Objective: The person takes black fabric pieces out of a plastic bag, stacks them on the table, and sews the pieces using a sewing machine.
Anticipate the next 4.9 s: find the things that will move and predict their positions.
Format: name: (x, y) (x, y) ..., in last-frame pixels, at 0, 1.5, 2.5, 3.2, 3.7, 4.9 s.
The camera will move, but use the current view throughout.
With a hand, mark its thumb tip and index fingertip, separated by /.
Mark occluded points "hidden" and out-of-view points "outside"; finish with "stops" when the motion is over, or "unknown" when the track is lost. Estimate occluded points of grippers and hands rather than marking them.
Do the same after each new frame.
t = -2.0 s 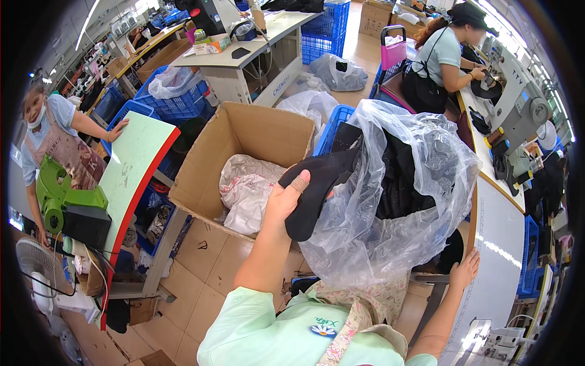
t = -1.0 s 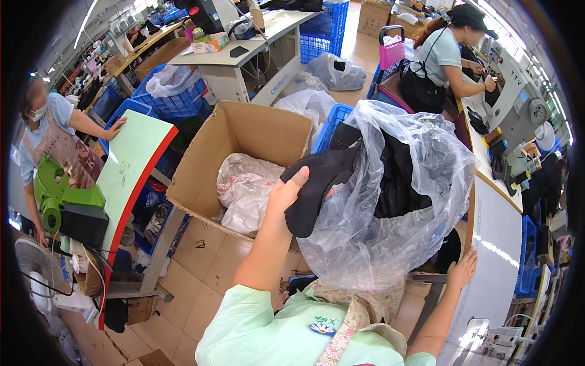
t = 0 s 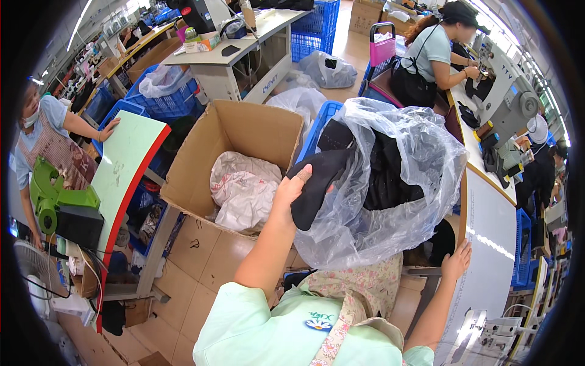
black fabric shoe upper piece: (315, 181) (317, 186) (314, 188) (311, 187) (321, 190) (406, 85)
left hand: (306, 164)/(320, 165) (318, 165)/(329, 168) (315, 171)/(323, 170) (309, 168)/(322, 166) (322, 177)/(330, 177) (408, 35)/(410, 44)

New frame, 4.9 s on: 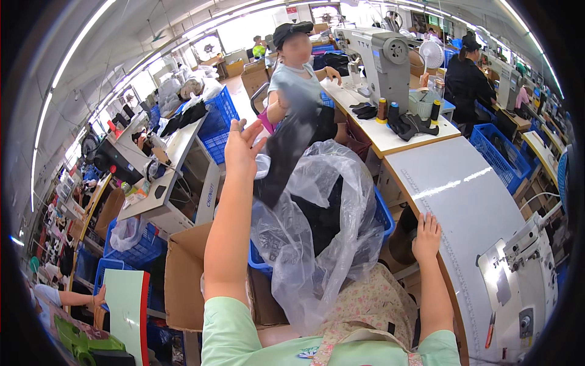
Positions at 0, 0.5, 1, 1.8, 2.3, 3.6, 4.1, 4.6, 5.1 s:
black fabric shoe upper piece: (291, 137) (331, 67) (331, 67) (331, 67) (331, 67) (331, 67) (297, 113) (309, 143) (328, 180)
left hand: (234, 121)/(247, 121) (291, 168)/(298, 170) (314, 218)/(318, 215) (322, 233)/(327, 229) (328, 234)/(332, 230) (325, 127)/(317, 116) (288, 97)/(303, 110) (292, 121)/(304, 128) (310, 154)/(322, 163)
right hand: (419, 238)/(425, 214) (419, 238)/(424, 215) (418, 238)/(423, 214) (418, 236)/(424, 214) (416, 237)/(422, 215) (422, 225)/(421, 218) stops

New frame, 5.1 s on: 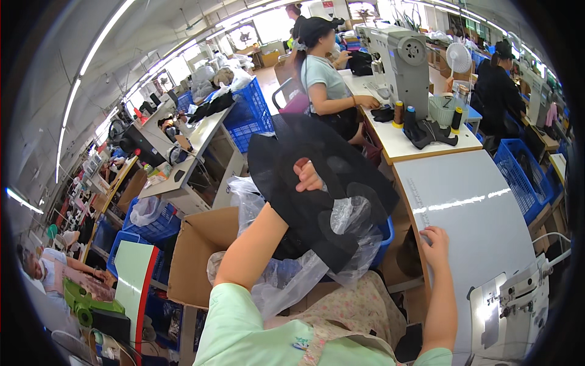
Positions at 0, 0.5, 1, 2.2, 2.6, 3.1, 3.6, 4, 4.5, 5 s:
black fabric shoe upper piece: (318, 183) (320, 199) (327, 209) (342, 211) (349, 208) (374, 220) (394, 221) (401, 212) (411, 220) (487, 156)
left hand: (295, 158)/(302, 168) (299, 180)/(304, 182) (300, 189)/(309, 191) (319, 194)/(323, 201) (329, 191)/(332, 200) (367, 201)/(375, 208) (382, 192)/(392, 197) (387, 175)/(391, 176) (396, 183)/(398, 169) (269, 188)/(276, 181)
right hand: (423, 240)/(423, 234) (423, 241)/(423, 233) (424, 241)/(423, 234) (423, 240)/(422, 233) (422, 241)/(422, 235) (421, 234)/(418, 227) (423, 238)/(420, 230) (426, 235)/(423, 226) (428, 241)/(428, 227) (487, 187)/(491, 178)

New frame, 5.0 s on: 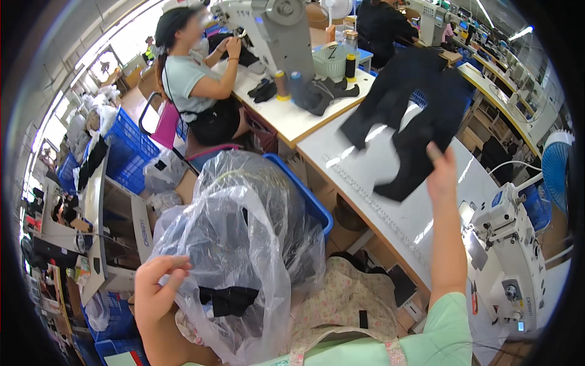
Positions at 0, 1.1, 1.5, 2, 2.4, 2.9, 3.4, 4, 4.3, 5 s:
black fabric shoe upper piece: (419, 108) (371, 164) stops
large clear plastic bag: (239, 252) (226, 273) (212, 256) (225, 265) (232, 257) (248, 249) (226, 270) (224, 289) (222, 287) (218, 271)
stack of black fabric pieces: (229, 298) (229, 298) (229, 298) (230, 268) (225, 269) (245, 258) (227, 276) (231, 285) (232, 286) (212, 281)
left hand: (183, 273)/(185, 260) (221, 279)/(221, 259) (158, 206)/(141, 187) (222, 231)/(219, 205) (238, 195)/(228, 181) (244, 201)/(241, 187) (236, 221)/(228, 203) (230, 250)/(221, 233) (224, 250)/(218, 236) (232, 275)/(222, 261)
right hand: (430, 144)/(430, 131) (269, 303)/(261, 299) (294, 235)/(284, 203) (254, 216)/(243, 188) (247, 206)/(235, 180) (247, 216)/(261, 202) (239, 249)/(234, 219) (240, 278)/(236, 246) (227, 253)/(230, 241) (236, 212)/(236, 195)

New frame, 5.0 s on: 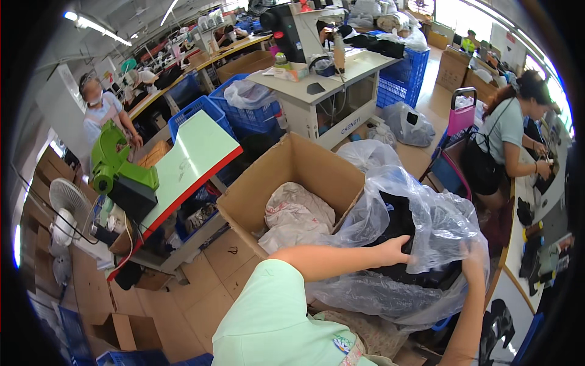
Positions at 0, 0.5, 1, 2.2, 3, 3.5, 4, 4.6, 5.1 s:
large clear plastic bag: (407, 242) (415, 246) (450, 257) (411, 254) (407, 242) (404, 241) (407, 240) stops
stack of black fabric pieces: (409, 247) (415, 260) (426, 259) (368, 255) (368, 249) (360, 250) (360, 254) (361, 260) (364, 260)
left hand: (414, 261)/(414, 243) (431, 258)/(423, 237) (425, 241)/(426, 224) (348, 227)/(354, 211) (343, 219)/(346, 213) (345, 222)/(347, 201) (350, 232)/(352, 205) (358, 232)/(354, 213) (358, 232)/(354, 211)
right hand: (462, 244)/(470, 237) (443, 255)/(460, 239) (487, 243)/(482, 233) (434, 229)/(433, 233) (429, 231)/(435, 223) (411, 237)/(424, 230) (407, 227)/(413, 227) (417, 254)/(427, 251) (376, 270)/(411, 257)

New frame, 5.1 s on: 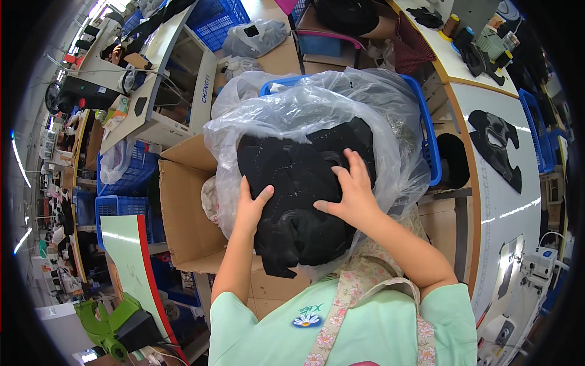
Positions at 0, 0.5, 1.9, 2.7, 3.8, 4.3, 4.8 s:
stack of black fabric pieces: (303, 201) (306, 183) (306, 213) (304, 194) (295, 206) (288, 209) (290, 198)
left hand: (271, 188)/(253, 172) (263, 184)/(249, 174) (257, 181)/(273, 171) (266, 194)/(256, 178) (252, 208)/(264, 204) (244, 210)/(255, 203) (249, 182)/(254, 185)
right hand: (318, 206)/(340, 162) (344, 163)/(345, 154) (310, 175)/(310, 160) (316, 168)/(335, 131) (310, 165)/(317, 149) (312, 193)/(320, 154) (312, 164)/(342, 146)

